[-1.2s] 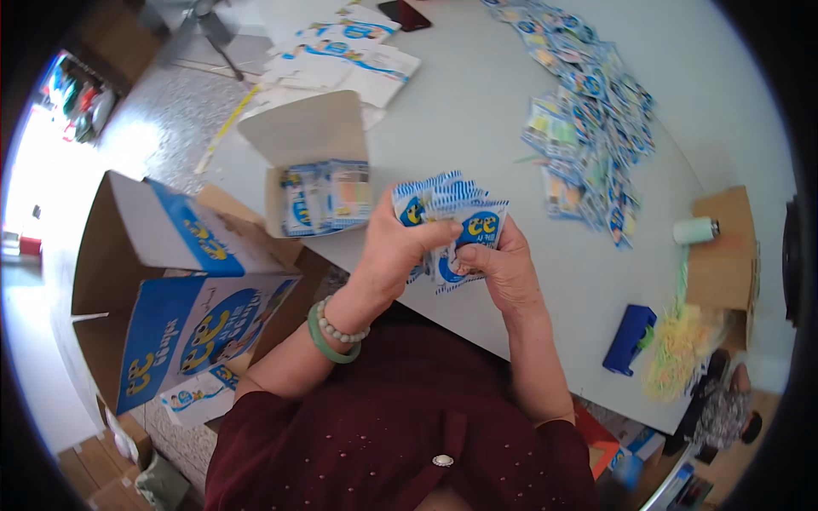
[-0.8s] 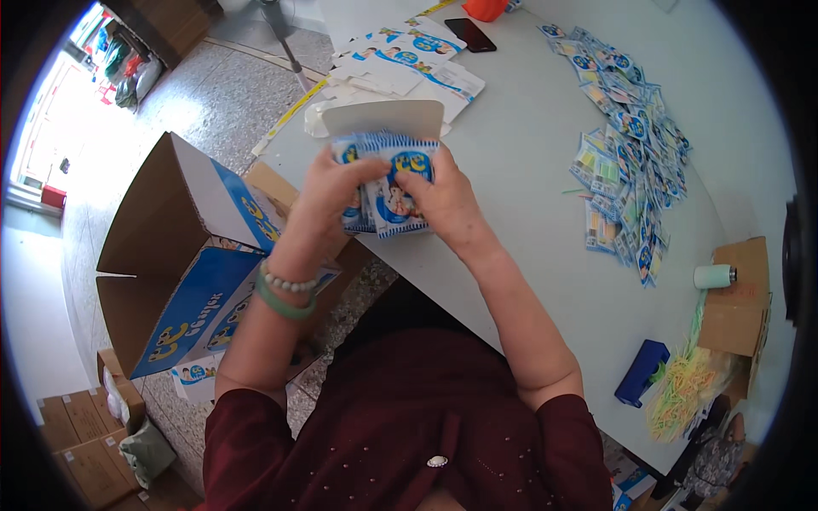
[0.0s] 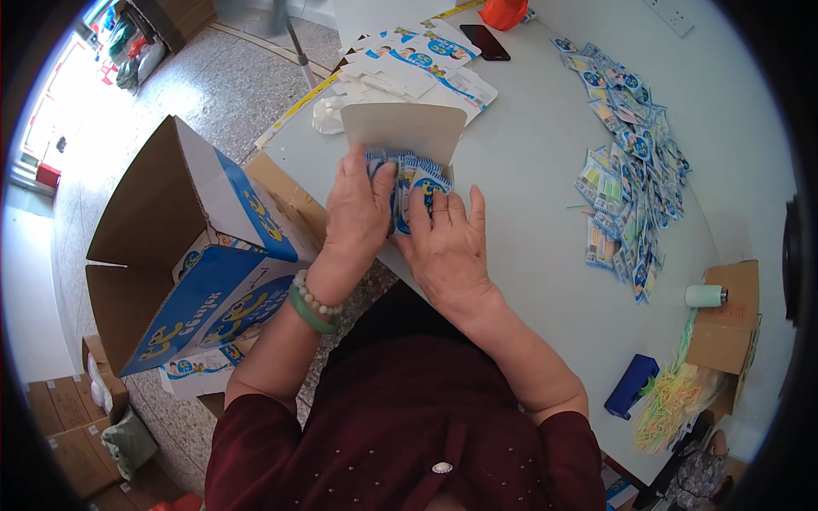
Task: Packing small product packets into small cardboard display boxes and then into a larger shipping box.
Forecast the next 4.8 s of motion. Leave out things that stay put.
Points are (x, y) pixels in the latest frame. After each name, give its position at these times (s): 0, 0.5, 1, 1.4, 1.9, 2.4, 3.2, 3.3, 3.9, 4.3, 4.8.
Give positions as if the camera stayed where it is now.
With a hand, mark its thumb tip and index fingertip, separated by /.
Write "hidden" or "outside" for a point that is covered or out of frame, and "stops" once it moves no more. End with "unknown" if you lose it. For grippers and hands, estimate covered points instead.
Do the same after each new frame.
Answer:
small white and blue display box: (401, 189) (401, 189) (401, 189) (399, 190) (396, 188) (397, 194) (447, 231) (459, 242) (454, 251) (454, 256) (455, 248)
left hand: (394, 170)/(366, 144) (383, 182)/(370, 153) (401, 202)/(386, 175) (405, 195)/(390, 174) (428, 203)/(417, 203) (427, 217)/(433, 193) (423, 206)/(418, 180) (433, 215)/(425, 181) (408, 248)/(441, 228) (410, 281)/(448, 250) (429, 276)/(457, 248)
right hand: (405, 232)/(422, 201) (419, 228)/(428, 197) (425, 231)/(428, 198) (433, 183)/(430, 162) (445, 183)/(434, 176) (446, 182)/(440, 167) (477, 233)/(483, 201) (485, 248)/(492, 210) (485, 254)/(468, 240) (489, 298)/(482, 253) (495, 277)/(479, 246)

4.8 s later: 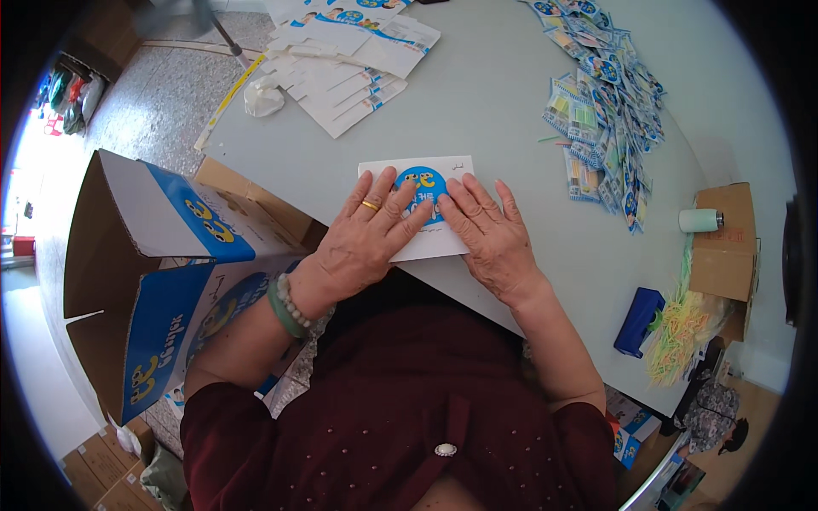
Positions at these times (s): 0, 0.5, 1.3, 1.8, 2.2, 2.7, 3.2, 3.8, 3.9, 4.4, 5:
small white and blue display box: (418, 207) (416, 207) (416, 196) (415, 203) (414, 186) (408, 184) hidden hidden hidden (411, 183) (427, 178)
piece of clear tape: hidden hidden hidden hidden hidden hidden hidden (629, 341) (629, 341) (622, 344) (552, 283)
left hand: (398, 242)/(421, 206) (399, 249)/(414, 206) (407, 240)/(416, 192) (381, 251)/(408, 217) (397, 247)/(419, 199) (415, 210)/(421, 170) unknown
right hand: (470, 229)/(445, 199) (458, 257)/(448, 206) (441, 234)/(428, 202) (449, 248)/(434, 219) (436, 237)/(428, 216) (635, 330)/(643, 329) (638, 331)/(635, 332) (641, 334)/(639, 332) (640, 337)/(639, 334) (626, 344)/(625, 344) (581, 313)/(579, 314)

